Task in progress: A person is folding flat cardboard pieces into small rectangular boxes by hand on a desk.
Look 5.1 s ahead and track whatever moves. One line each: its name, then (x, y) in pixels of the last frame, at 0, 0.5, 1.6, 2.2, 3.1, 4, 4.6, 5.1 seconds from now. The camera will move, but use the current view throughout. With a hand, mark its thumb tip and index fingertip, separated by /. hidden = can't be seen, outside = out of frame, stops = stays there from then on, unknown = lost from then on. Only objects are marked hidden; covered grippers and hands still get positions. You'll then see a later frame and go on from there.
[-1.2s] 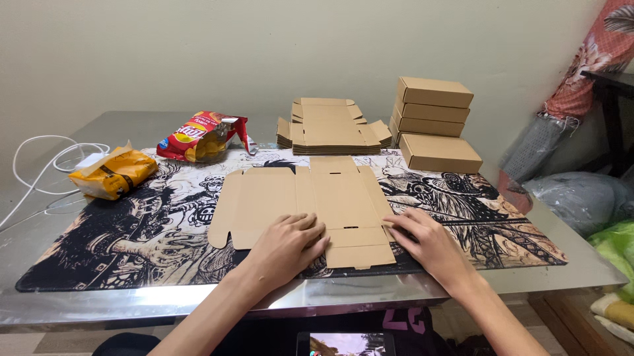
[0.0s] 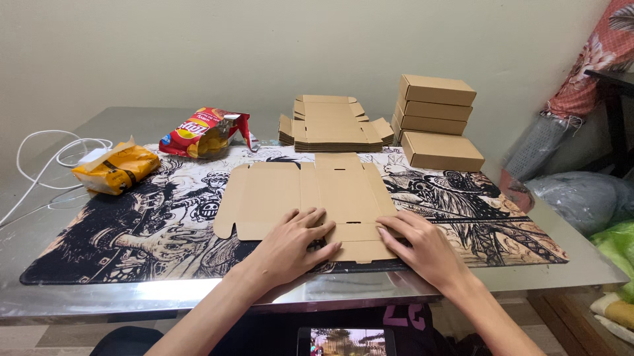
left hand: (339, 246)/(338, 226) (346, 259)/(340, 223) stops
right hand: (382, 232)/(375, 226) (384, 231)/(377, 226) (387, 229)/(383, 220) (388, 229)/(386, 220) (388, 230)/(386, 222) stops

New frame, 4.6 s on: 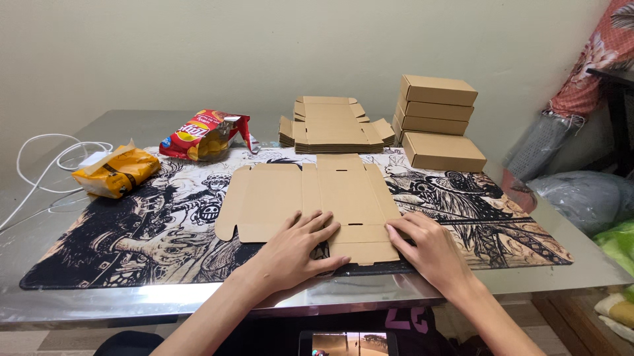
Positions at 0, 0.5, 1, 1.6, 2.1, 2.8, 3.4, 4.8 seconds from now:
flat die-cut cardboard box blank: (315, 203) (315, 203) (315, 203) (325, 202) (326, 202) (328, 202) (333, 201) (335, 202)
left hand: (347, 263)/(340, 228) (347, 262)/(339, 230) (349, 263)/(339, 229) (346, 264)/(349, 246) (346, 264)/(356, 250) (352, 261)/(349, 257) (349, 265)/(355, 250) (350, 265)/(359, 246)
right hand: (390, 232)/(390, 227) (390, 233)/(389, 227) (389, 233)/(388, 227) (389, 233)/(387, 223) (381, 241)/(378, 224) (383, 242)/(380, 221) (387, 239)/(385, 220) (371, 250)/(369, 242)

